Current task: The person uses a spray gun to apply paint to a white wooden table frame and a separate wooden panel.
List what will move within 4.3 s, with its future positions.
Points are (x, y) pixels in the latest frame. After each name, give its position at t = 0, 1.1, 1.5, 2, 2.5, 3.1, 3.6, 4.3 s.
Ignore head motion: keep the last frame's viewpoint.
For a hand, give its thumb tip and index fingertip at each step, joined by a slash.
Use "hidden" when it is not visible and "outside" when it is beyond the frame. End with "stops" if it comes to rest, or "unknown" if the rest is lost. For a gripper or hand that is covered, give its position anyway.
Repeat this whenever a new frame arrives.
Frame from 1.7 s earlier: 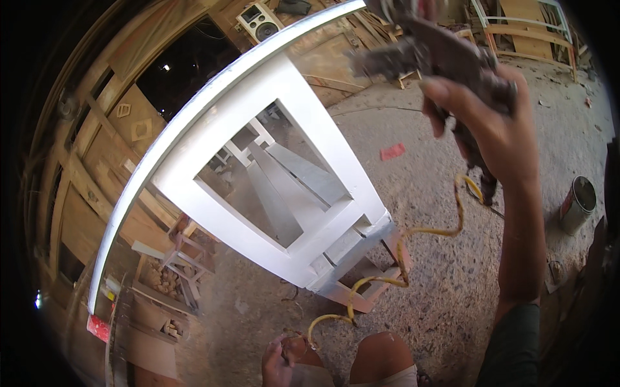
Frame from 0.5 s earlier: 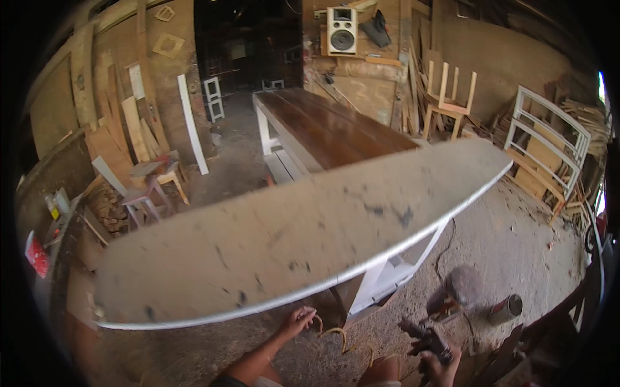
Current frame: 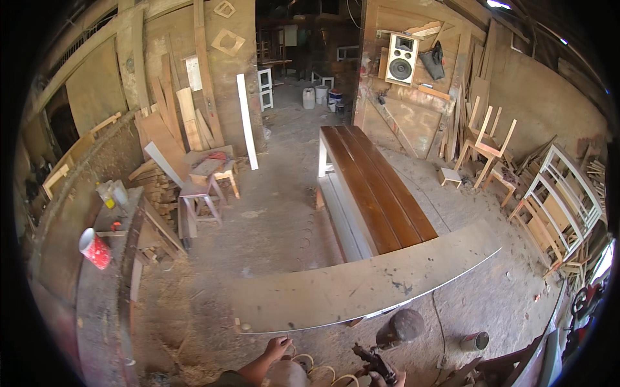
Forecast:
metal spray gun with paint cup: (381, 348) (160, 253) (161, 201) (215, 140) (249, 105) (302, 86) (351, 80) (392, 97)
yellow coiled air hose: (322, 370) (204, 327) (186, 280) (207, 202) (245, 152) (299, 108) (339, 107) (380, 127)
left hand: (293, 341)/(290, 341) (179, 309)/(182, 314) (168, 254)/(170, 259) (189, 190)/(193, 192) (233, 147)/(236, 150) (293, 103)/(298, 106) (332, 101)/(336, 105) (378, 119)/(384, 128)
right hand: (368, 377)/(370, 367) (153, 280)/(161, 261) (148, 222)/(159, 209) (204, 152)/(213, 146) (242, 112)/(249, 107) (289, 90)/(298, 89) (340, 83)/(346, 83) (384, 98)/(389, 97)

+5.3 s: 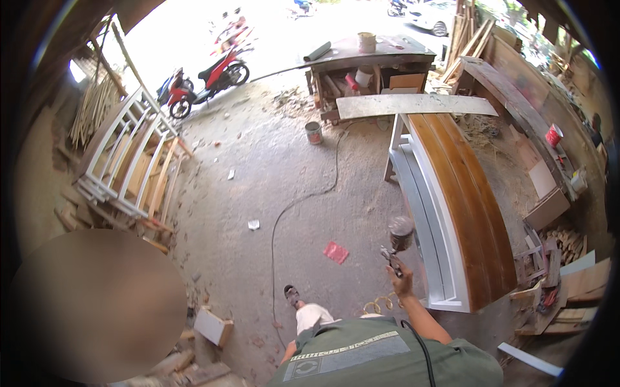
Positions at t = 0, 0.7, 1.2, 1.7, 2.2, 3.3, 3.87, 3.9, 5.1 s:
metal spray gun with paint cup: (395, 250) (373, 203) (401, 205) (404, 219) (344, 241) (361, 282) (359, 340) (357, 340) (359, 324)
yellow coiled air hose: (380, 304) (323, 233) (354, 238) (348, 236) (296, 218) (353, 268) (336, 316) (335, 317) (366, 305)
long paint-stained wooden panel: (418, 104) (418, 104) (418, 104) (418, 104) (417, 108) (372, 95) (412, 166) (416, 170) (457, 222)
left hand: (305, 339)/(301, 340) (239, 207)/(233, 212) (322, 156)/(318, 152) (361, 125)/(371, 124) (373, 120)/(388, 129) (366, 119)/(377, 117) (436, 177)/(429, 164) (440, 181)/(433, 168) (479, 247)/(482, 241)
right hand: (387, 269)/(394, 256) (356, 212)/(365, 208) (380, 210)/(390, 209) (385, 218)/(394, 220) (328, 229)/(334, 236) (344, 270)/(351, 277) (344, 324)/(350, 333) (343, 324)/(349, 333) (356, 306)/(357, 316)

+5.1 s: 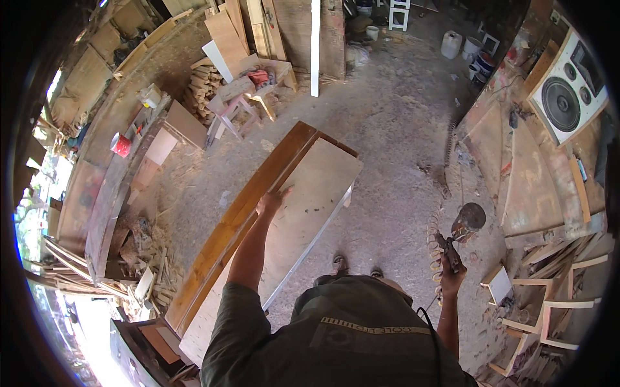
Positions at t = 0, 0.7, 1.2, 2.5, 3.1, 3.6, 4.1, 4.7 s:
metal spray gun with paint cup: (452, 239) (448, 234) (444, 226) (428, 206) (410, 241) (406, 271) (394, 258) (393, 248)
yellow coiled air hose: (434, 250) (430, 251) (429, 246) (432, 251) (432, 292) (415, 323) hidden hidden
long paint-stained wooden panel: (286, 232) (287, 228) (292, 227) (251, 278) stops
left hand: (292, 190)/(278, 190) (302, 179)/(284, 179) (303, 181)/(281, 175) (328, 288)/(315, 281) (348, 336)/(337, 331) (343, 367)/(340, 364) (267, 297)/(249, 284) (266, 300)/(254, 288)
right hand: (444, 255)/(447, 247) (437, 253)/(443, 242) (436, 244)/(441, 234) (429, 225)/(427, 218) (410, 260)/(409, 253) (402, 289)/(404, 279) (395, 277)/(395, 267) (393, 267)/(394, 258)

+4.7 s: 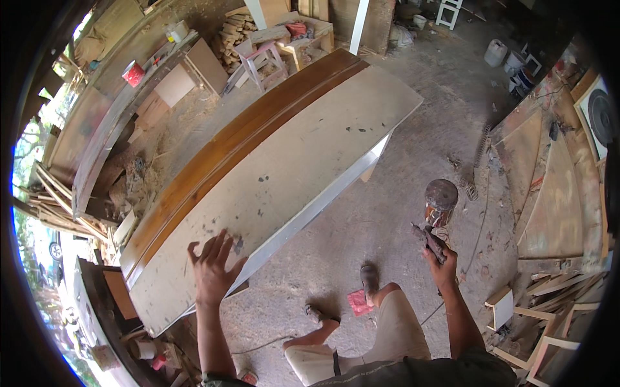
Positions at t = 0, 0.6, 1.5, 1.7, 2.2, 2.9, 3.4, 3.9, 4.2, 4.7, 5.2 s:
metal spray gun with paint cup: (431, 226) (409, 205) (395, 179) (393, 178) (396, 171) (419, 156) (425, 154) (409, 175) (404, 183) (409, 174) (430, 168)
yellow coiled air hose: hidden (396, 242) (388, 227) (387, 225) (392, 222) (403, 216) (406, 212) (399, 226) (397, 231) (402, 226) (411, 224)
left hand: (244, 262)/(230, 240) (324, 288)/(324, 276) (326, 259)/(323, 248) stops
right hand: (426, 252)/(428, 240) (399, 217)/(404, 209) (382, 186)/(388, 179) (381, 184)/(389, 176) (384, 177)/(391, 170) (403, 163)/(412, 153) (408, 160)/(420, 152) (395, 181)/(405, 174) (391, 189)/(398, 182) (397, 181)/(404, 174) (413, 173)/(423, 164)

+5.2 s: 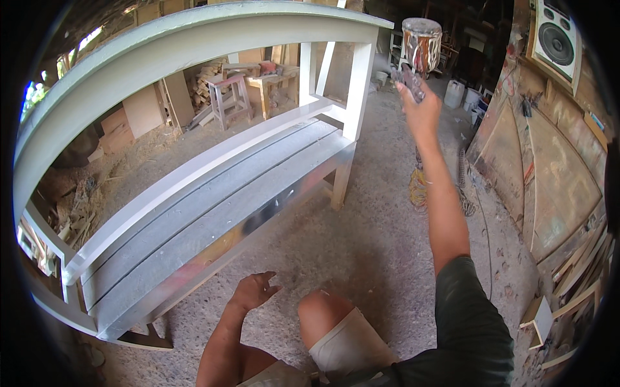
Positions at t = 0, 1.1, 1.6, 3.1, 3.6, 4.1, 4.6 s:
metal spray gun with paint cup: (417, 74) (379, 132) (369, 121) (324, 142) (245, 179) (149, 234) (94, 271)
yellow coiled air hose: (418, 189) (402, 222) (383, 209) (355, 230) (309, 271) (239, 318) (184, 344)
left hand: (280, 288)/(272, 274) (279, 290)/(272, 276) (279, 289)/(272, 274) (274, 293)/(267, 277) (272, 301)/(267, 284) (269, 310)/(270, 307) (264, 317)/(264, 311)
right hand: (398, 84)/(406, 78) (366, 147)/(373, 141) (355, 135)/(362, 126) (314, 163)/(318, 158) (247, 212)/(250, 196) (162, 266)/(160, 244) (110, 299)/(105, 280)

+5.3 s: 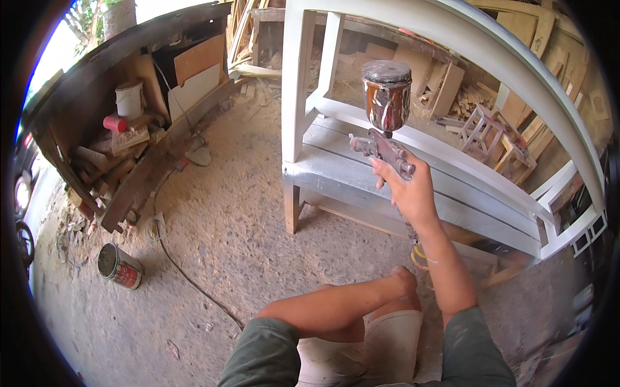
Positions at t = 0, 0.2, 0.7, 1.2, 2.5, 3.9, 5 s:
metal spray gun with paint cup: (384, 134) (399, 130) (383, 136) (378, 153) (385, 108) (399, 116) (410, 89)
yellow coiled air hose: (418, 256) (423, 248) (419, 257) (415, 263) (402, 224) hidden (425, 245)
left hand: (398, 299)/(402, 292) (397, 296)/(399, 293) (394, 299)/(398, 294) (397, 310)/(406, 307) (396, 308)/(405, 307) (385, 310)/(389, 304) (384, 312)/(387, 308)
right hand: (374, 162)/(376, 147) (383, 157)/(389, 142) (370, 166)/(373, 146) (366, 183)/(368, 164) (365, 128)/(369, 118) (382, 153)/(389, 129) (387, 129)/(393, 103)

